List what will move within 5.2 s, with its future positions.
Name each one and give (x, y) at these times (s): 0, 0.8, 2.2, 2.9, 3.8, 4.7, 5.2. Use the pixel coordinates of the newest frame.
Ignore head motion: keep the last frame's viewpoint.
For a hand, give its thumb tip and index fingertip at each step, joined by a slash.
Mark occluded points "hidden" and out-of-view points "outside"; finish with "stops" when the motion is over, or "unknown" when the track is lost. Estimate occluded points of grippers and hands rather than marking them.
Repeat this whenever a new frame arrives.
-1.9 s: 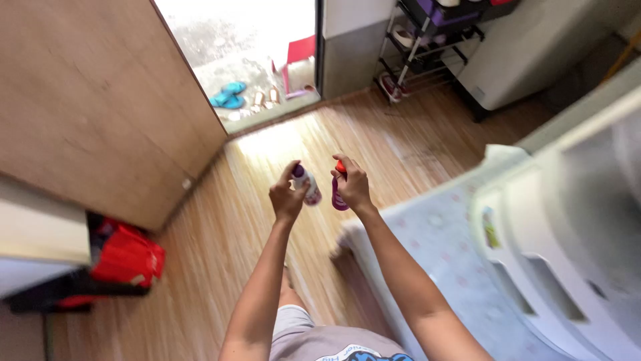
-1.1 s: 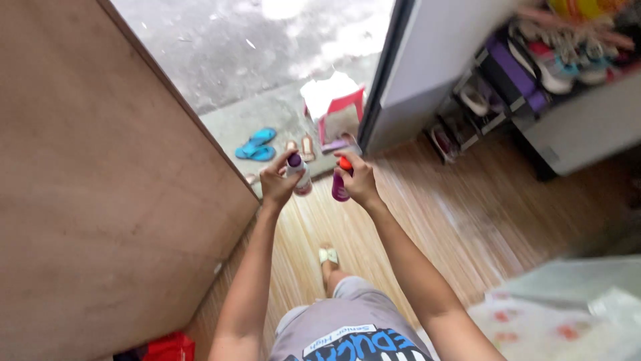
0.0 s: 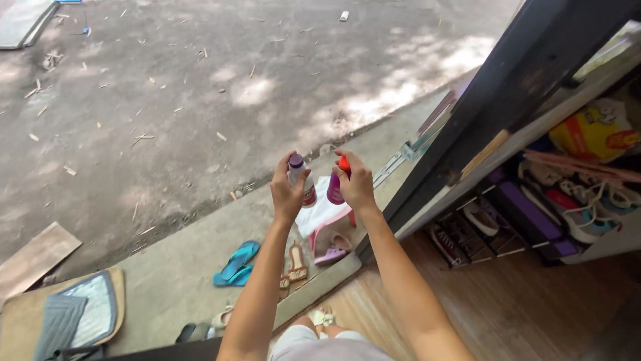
white bottle with purple cap: (301, 178) (374, 108) (332, 142) (296, 150) (301, 177) (312, 165) (304, 180)
purple bottle with orange cap: (338, 183) (400, 139) (316, 179) (291, 182) (304, 178) (320, 170) (313, 183)
left hand: (309, 169)/(294, 152) (385, 96)/(375, 75) (342, 142)/(353, 123) (304, 156)/(312, 137) (305, 183)/(316, 177) (320, 175)/(329, 167) (314, 187)/(319, 178)
right hand: (335, 167)/(338, 150) (403, 117)/(411, 101) (335, 171)/(348, 166) (307, 174)/(318, 170) (311, 172)/(319, 172) (329, 170)/(332, 169) (332, 221)/(343, 226)

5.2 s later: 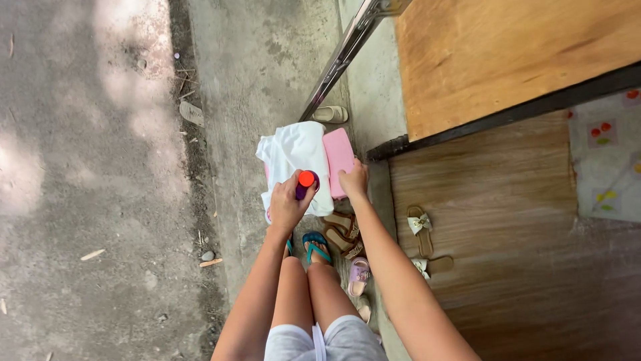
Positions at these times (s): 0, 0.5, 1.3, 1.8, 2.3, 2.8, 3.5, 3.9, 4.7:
white bottle with purple cap: (294, 197) (262, 203) (46, 329) outside outside outside outside outside outside
purple bottle with orange cap: (307, 185) (275, 185) (36, 296) outside outside outside outside outside outside
small pink plastic chair: (330, 165) (333, 164) (200, 172) outside outside outside outside outside outside
white cloth: (295, 160) (299, 162) (151, 186) outside outside outside outside outside outside
left hand: (314, 187)/(301, 170) (283, 184)/(268, 172) (40, 289)/(7, 299) outside outside outside outside outside outside
right hand: (342, 170)/(353, 158) (345, 157)/(368, 146) (170, 190)/(180, 185) outside outside outside outside outside outside

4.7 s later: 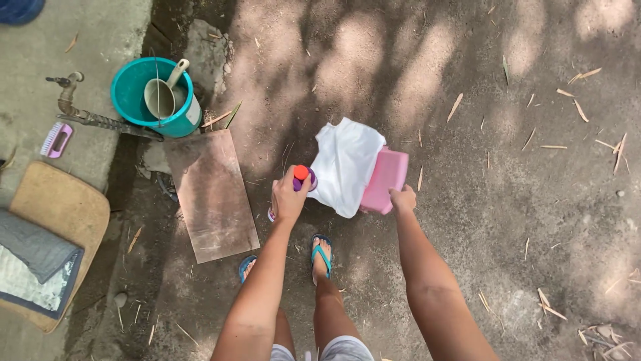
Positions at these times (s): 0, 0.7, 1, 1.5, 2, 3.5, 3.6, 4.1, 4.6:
white bottle with purple cap: (287, 196) (212, 177) (177, 172) (179, 172) (161, 149) (97, 181) stops
purple bottle with orange cap: (306, 178) (218, 157) (174, 146) (165, 144) (136, 128) (106, 154) (101, 158) stops
small pink plastic chair: (377, 180) (283, 130) stops
white cloth: (346, 164) (246, 162) stops
left hand: (309, 178)/(298, 168) (200, 151)/(187, 147) (142, 137)/(123, 133) (128, 126)/(110, 129) (88, 108)/(74, 121) (52, 170)/(63, 179) (54, 166)/(59, 175) (60, 174)/(47, 197) (143, 150)/(137, 154)
right hand: (390, 189)/(399, 188) (252, 131)/(251, 126) (192, 110)/(188, 107) (173, 99)/(173, 97) (104, 115)/(53, 101) (91, 164)/(79, 148) (90, 166)/(75, 149) (92, 164)/(69, 142) (135, 128)/(125, 128)

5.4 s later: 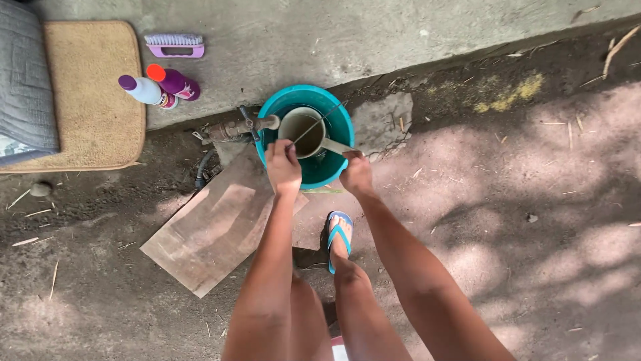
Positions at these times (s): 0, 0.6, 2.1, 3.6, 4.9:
teal plastic bucket: (304, 136) (306, 137) (328, 145) outside (578, 234)
beige plastic water dipper: (302, 132) (309, 142) (317, 144) outside (595, 137)
left hand: (292, 148)/(290, 144) (288, 162)/(290, 165) (301, 181)/(290, 167) outside (590, 200)/(567, 191)
right hand: (348, 167)/(345, 151) (317, 169)/(325, 166) (314, 192)/(312, 187) outside/(634, 194) (576, 219)/(578, 216)

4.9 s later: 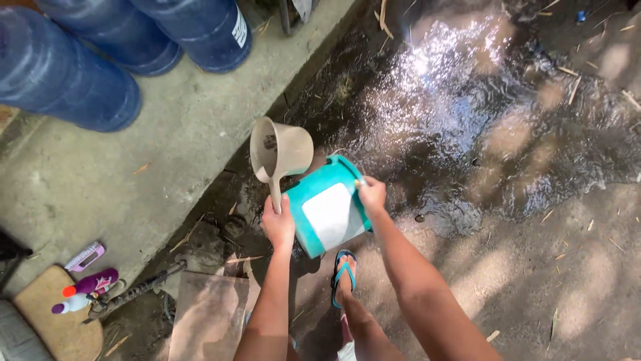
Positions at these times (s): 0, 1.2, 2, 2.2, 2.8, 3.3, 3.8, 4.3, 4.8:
teal plastic bucket: (327, 207) (327, 185) (176, 267) (182, 272) (156, 275) (170, 280) (164, 271) (155, 262) (189, 267)
beige plastic water dipper: (279, 150) (275, 163) (176, 276) stops
left hand: (285, 196)/(279, 196) (264, 218)/(249, 205) (189, 301)/(184, 299) (184, 311)/(173, 311) (164, 315)/(124, 323) (180, 311)/(158, 315) (179, 306)/(162, 316) (155, 320)/(160, 303) (200, 302)/(172, 317)
right hand: (357, 182)/(361, 177) (311, 214)/(302, 207) (211, 299)/(199, 301) (187, 307)/(177, 306) (101, 289)/(92, 288) (160, 267)/(169, 256) (190, 245)/(212, 222) (207, 244)/(193, 216) (121, 304)/(119, 284)

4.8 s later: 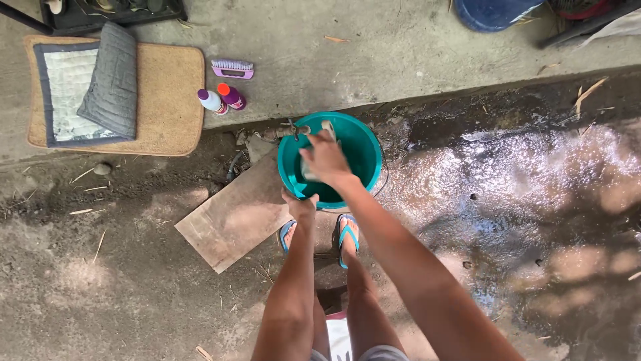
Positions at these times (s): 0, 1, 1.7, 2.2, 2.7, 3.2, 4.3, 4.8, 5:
teal plastic bucket: (330, 160) (334, 155) (335, 155) (334, 152) (335, 156) (330, 145) (338, 145) stops
beige plastic water dipper: (320, 160) (320, 160) (320, 160) (320, 160) (320, 160) (320, 160) (320, 160) (339, 150) (332, 151)
metal faucet handle: (293, 129) (310, 126) (309, 130) (307, 125) (307, 125) (307, 125) hidden hidden hidden
left hand: (316, 195)/(283, 188) (307, 186)/(296, 175) (308, 186)/(300, 176) (310, 183)/(301, 174) (317, 183)/(308, 178) (310, 174)/(304, 168) (302, 151)/(297, 132) (323, 148)/(327, 139) (323, 150)/(324, 142)
right hand: (302, 152)/(310, 133) (302, 127)/(310, 125) (309, 152)/(304, 153) (341, 175)/(338, 167) (331, 195)/(326, 188) (325, 147)/(319, 136) (329, 143)/(324, 141) (349, 154)/(348, 149) (348, 150)/(350, 150)

